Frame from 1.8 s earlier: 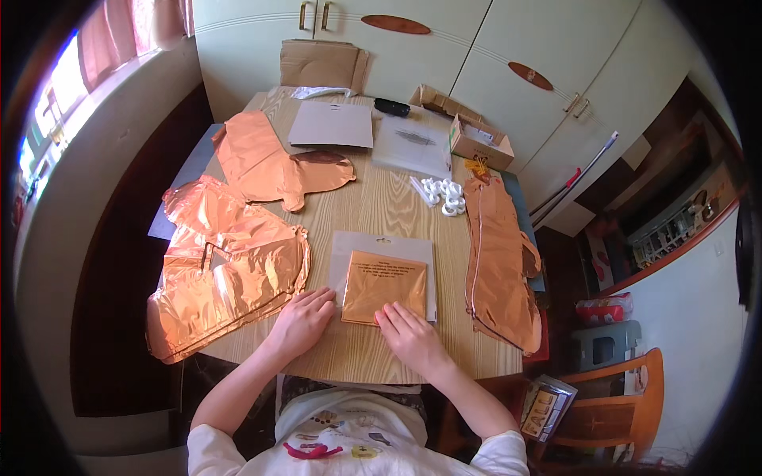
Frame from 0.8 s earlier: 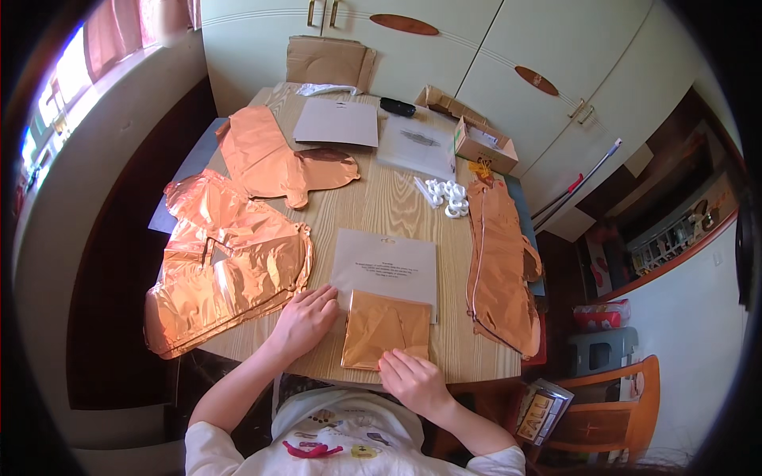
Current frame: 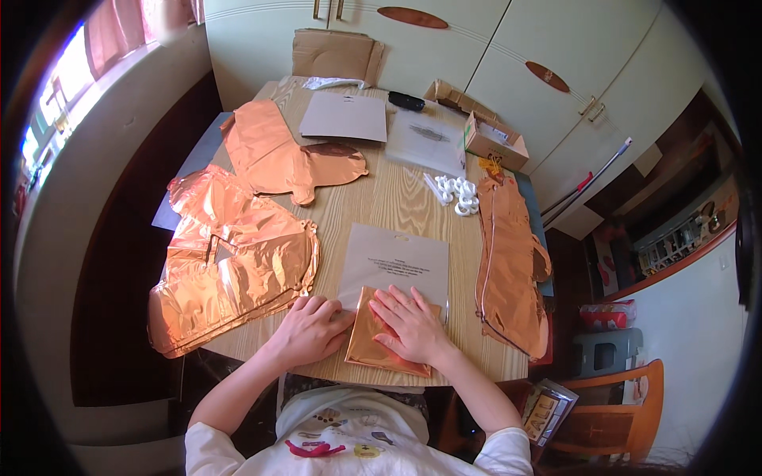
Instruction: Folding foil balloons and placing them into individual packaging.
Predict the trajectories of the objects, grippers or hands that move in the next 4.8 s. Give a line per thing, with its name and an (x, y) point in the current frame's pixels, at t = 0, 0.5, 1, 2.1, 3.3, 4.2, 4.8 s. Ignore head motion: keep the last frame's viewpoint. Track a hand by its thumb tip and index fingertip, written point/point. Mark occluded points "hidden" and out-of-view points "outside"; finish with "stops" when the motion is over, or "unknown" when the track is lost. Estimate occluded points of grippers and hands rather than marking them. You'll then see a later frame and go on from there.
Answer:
folded copper foil balloon: (391, 333) (390, 331) (390, 337) (387, 332) (397, 331) (392, 331) (392, 300)
left hand: (344, 337)/(354, 317) (344, 342)/(348, 329) (368, 339)/(376, 288) (345, 368)/(367, 291) (399, 354)/(397, 293) (380, 377)/(392, 354) (368, 344)/(380, 322)
right hand: (376, 336)/(374, 300) (372, 336)/(370, 295) (372, 339)/(371, 298) (419, 382)/(405, 311) (409, 369)/(405, 310) (416, 319)/(415, 299) (415, 319)/(413, 310)

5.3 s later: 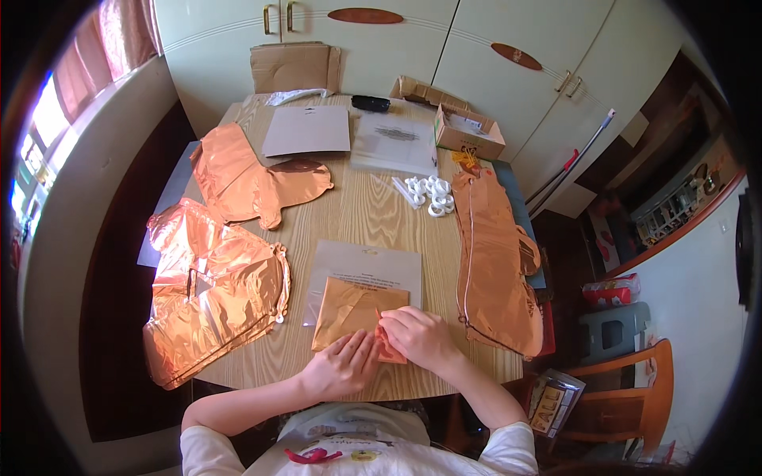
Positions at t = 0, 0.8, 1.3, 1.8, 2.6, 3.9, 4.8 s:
folded copper foil balloon: (361, 318) (360, 304) (362, 300) (362, 298) (368, 297) (366, 305) (355, 314)
clear packaging bag with card insert: (364, 289) (362, 293) (362, 295) (362, 294) (369, 298) (368, 307) (355, 307)
left hand: (362, 362)/(372, 342) (340, 350)/(347, 336) (343, 340)/(344, 329) (334, 336)/(342, 319) (322, 318)/(332, 298) (329, 341)/(336, 320) (369, 343)/(372, 297)
right hand: (389, 331)/(386, 322) (388, 335)/(382, 328) (388, 342)/(381, 330) (392, 339)/(384, 328) (438, 204)/(440, 200) (344, 377)/(358, 334) (386, 198)/(389, 194)

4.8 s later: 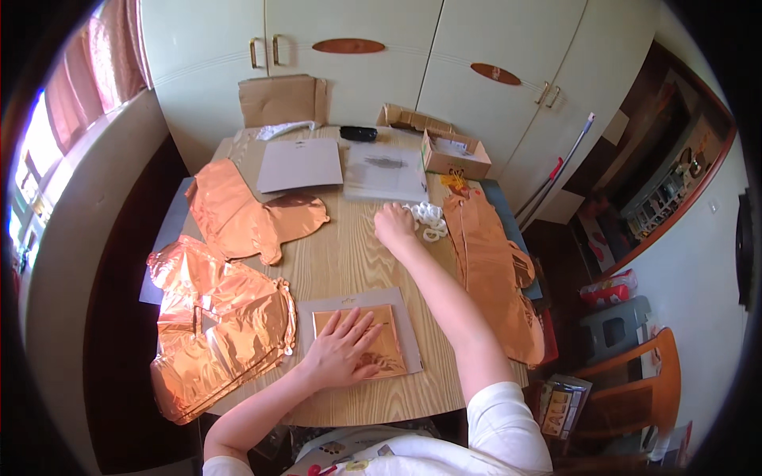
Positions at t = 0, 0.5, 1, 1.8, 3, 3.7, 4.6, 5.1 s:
short translucent straw: hidden (428, 369) (423, 374) (419, 378) (412, 342) (414, 342) (422, 347) (421, 344)
right hand: (382, 226)/(384, 222) (440, 373)/(440, 368) (429, 389)/(432, 386) (426, 396)/(429, 392) (414, 377)/(413, 367) (407, 375)/(405, 366) (345, 417)/(343, 408) (343, 412)/(343, 407)

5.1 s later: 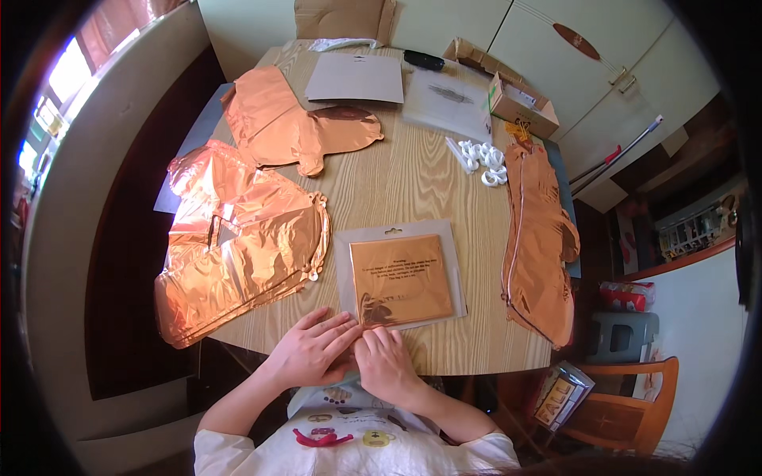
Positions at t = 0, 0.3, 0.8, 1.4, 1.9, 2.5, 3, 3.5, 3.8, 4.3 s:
folded copper foil balloon: (401, 282) (405, 291) (394, 310) (390, 317) (389, 317) (386, 312) (383, 299) (385, 305) (380, 313) (372, 346)
clear packaging bag with card insert: (400, 276) (403, 286) (394, 305) (391, 313) (390, 312) (387, 307) (386, 295) (387, 300) (383, 308) (375, 339)
short translucent straw: (458, 294) (459, 300) (450, 335) (445, 341) (443, 338) (439, 336) (434, 333) (436, 334) (434, 340) hidden
left hand: (346, 365)/(360, 325) (347, 370)/(359, 335) (331, 367)/(344, 347) (325, 363)/(331, 354) (327, 348)/(324, 355) (324, 348)/(325, 343) (369, 375)/(374, 338) (333, 355)/(332, 321) (330, 367)/(332, 339) (310, 372)/(312, 365)
right hand: (358, 354)/(359, 348) (431, 347)/(434, 348) (454, 389)/(468, 351) (440, 371)/(448, 365) (438, 360)/(448, 370) (445, 358)/(445, 350) (419, 369)/(408, 352) (429, 366)/(420, 356) (446, 372)/(440, 358) (418, 392)/(421, 380)

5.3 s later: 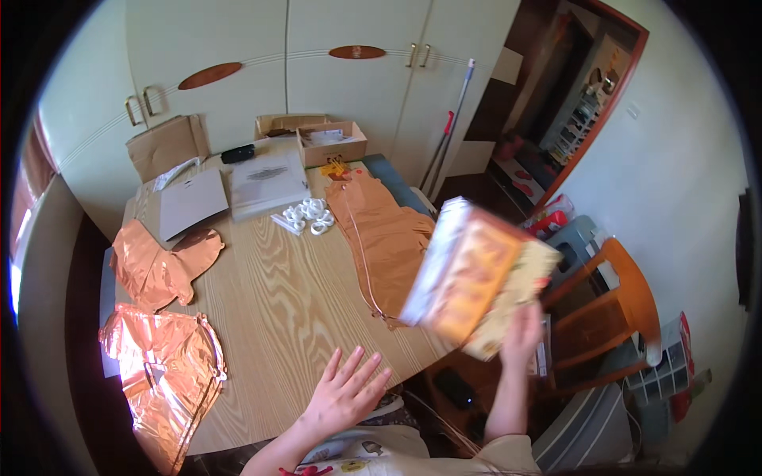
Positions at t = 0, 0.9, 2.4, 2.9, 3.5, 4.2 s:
copper foil letter A balloon: (164, 376) (164, 376) (149, 377) (100, 370) hidden (121, 343)
left hand: (372, 394)/(383, 371) (337, 407)/(332, 384) (193, 406)/(182, 403) (64, 404)/(67, 406) unknown
right hand: (514, 307)/(516, 292) (510, 284)/(502, 291) (178, 356)/(189, 349) (215, 356)/(199, 339) (215, 362)/(200, 334) (222, 352)/(190, 255)

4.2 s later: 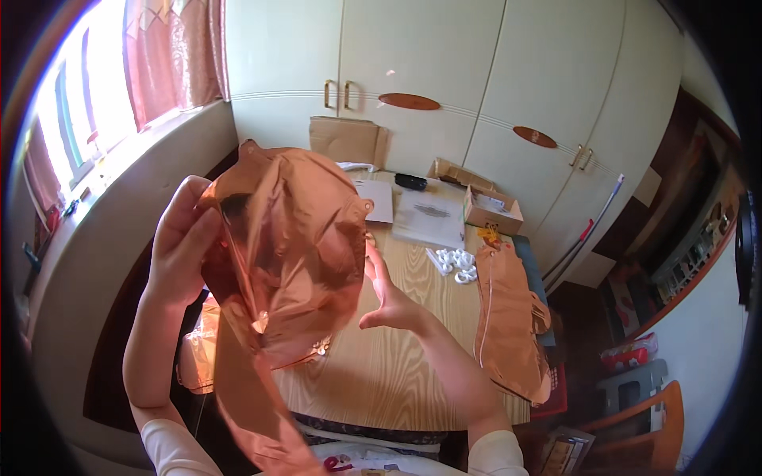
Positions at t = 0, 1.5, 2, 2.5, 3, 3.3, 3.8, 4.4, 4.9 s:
copper foil letter A balloon: (280, 274) (413, 326) (428, 321) stops
copper foil letter F balloon: (512, 319) (512, 319) (509, 316) (514, 313) (513, 313) (511, 313) (513, 321) (587, 328) (600, 328)
left hand: (215, 206)/(218, 196) (371, 371)/(378, 328) (392, 359)/(404, 319) (484, 356)/(480, 350) (492, 355)/(482, 352) (496, 354)/(479, 351) (493, 353)/(490, 338) (491, 379)/(503, 346) (505, 325)/(499, 303)
right hand: (353, 331)/(361, 244) (454, 388)/(462, 363) (494, 356)/(502, 341) (503, 350)/(505, 349) (494, 356)/(499, 349) (499, 353)/(500, 351) (510, 348)/(507, 346) (614, 312)/(605, 308) (613, 311)/(608, 310)

